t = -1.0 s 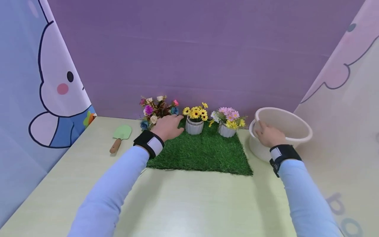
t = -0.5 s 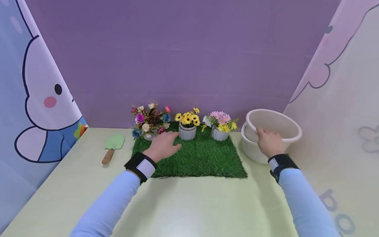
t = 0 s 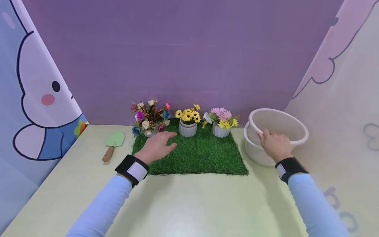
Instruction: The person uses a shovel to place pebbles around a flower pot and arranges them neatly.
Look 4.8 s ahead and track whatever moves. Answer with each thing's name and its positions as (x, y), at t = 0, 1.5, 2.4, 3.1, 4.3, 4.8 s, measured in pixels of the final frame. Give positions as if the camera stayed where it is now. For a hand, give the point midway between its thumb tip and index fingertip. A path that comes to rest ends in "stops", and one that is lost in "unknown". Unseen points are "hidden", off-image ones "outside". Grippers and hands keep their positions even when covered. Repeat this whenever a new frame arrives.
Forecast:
white plastic bucket: (275, 136) (295, 169) (281, 180) (283, 181) (243, 186) (227, 187)
left hand: (176, 138) (177, 150) (197, 159) (258, 183) (214, 193) (198, 196)
right hand: (257, 136) (283, 180) (271, 199) (304, 173) (268, 174) (256, 172)

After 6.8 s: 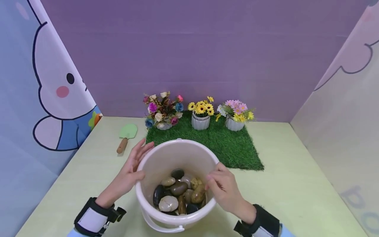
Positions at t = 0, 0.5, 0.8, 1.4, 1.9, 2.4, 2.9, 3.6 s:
white plastic bucket: (178, 185) (148, 186) (140, 186) (145, 180) stops
green shovel with wooden handle: (126, 136) (126, 136) (126, 136) (126, 136) (126, 136) (127, 137) (128, 136) (128, 86)
left hand: (147, 153) (119, 152) (115, 152) (110, 137) (115, 133) (125, 133) (125, 133) (123, 87)
right hand: (204, 179) (173, 184) (166, 186) (167, 179) (197, 166) (206, 167) (201, 177) (193, 169)

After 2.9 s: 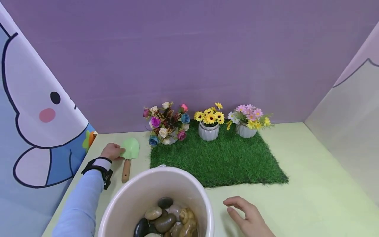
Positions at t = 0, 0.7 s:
green shovel with wooden handle: (129, 156) (126, 104)
left hand: (125, 150) (119, 102)
right hand: (222, 200) (213, 194)

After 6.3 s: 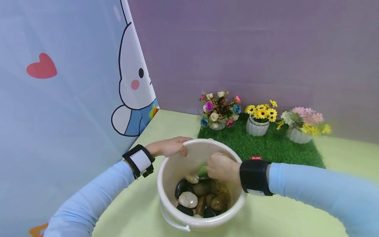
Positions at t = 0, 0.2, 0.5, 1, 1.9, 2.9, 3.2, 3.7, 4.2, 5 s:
green shovel with wooden handle: hidden (204, 172) (204, 173) (210, 180) (208, 195) (198, 196) (198, 193) (197, 190) (197, 187) (198, 181)
brown pebble: hidden hidden hidden hidden hidden (186, 198) (186, 197) (182, 189) (182, 183) (183, 175)
pale grey oval pebble: hidden hidden hidden hidden (209, 200) (194, 190) (193, 189) (193, 185) (194, 181) (194, 175)
black pebble: hidden hidden hidden hidden hidden (183, 209) (181, 207) (177, 201) (174, 194) (173, 185)

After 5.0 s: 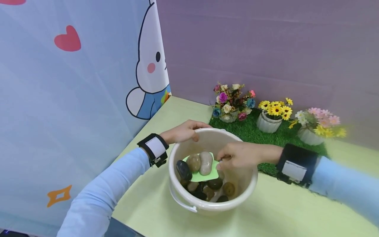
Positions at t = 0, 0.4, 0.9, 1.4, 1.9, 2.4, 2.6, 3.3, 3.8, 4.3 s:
white plastic bucket: (213, 171) (213, 171) (212, 171) (212, 170) (210, 170) (208, 169) (206, 170) (204, 170) stops
green shovel with wooden handle: (208, 170) (214, 163) (221, 156) (230, 151) (247, 149) (267, 150) (276, 152) (293, 158) (307, 161) (313, 162)
brown pebble: (194, 163) (199, 157) (212, 148) (221, 143) (239, 141) (259, 141) (268, 144) (286, 150) (302, 152) (308, 153)
pale grey oval pebble: (205, 163) (211, 157) (225, 150) (233, 146) (251, 144) (271, 146) (281, 148) (298, 155) (313, 158) (318, 160)
black pebble: (184, 170) (189, 163) (190, 172) hidden hidden hidden hidden hidden hidden hidden
right hand: (218, 166) (222, 161) (233, 156) (240, 153) (258, 153) (278, 156) (287, 158) (301, 164) (316, 167) (317, 169)

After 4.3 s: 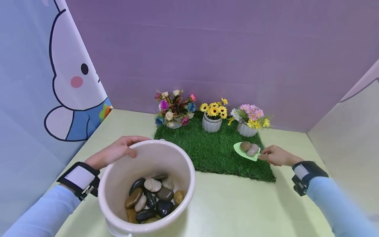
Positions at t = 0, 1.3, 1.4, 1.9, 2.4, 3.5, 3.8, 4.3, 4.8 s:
green shovel with wooden handle: (250, 153) (249, 153) (249, 154) (247, 157) (212, 143) (171, 168) (159, 175) stops
brown pebble: (245, 146) (237, 136) stops
right hand: (254, 158) (249, 158) (249, 158) (248, 162) (223, 152) unknown

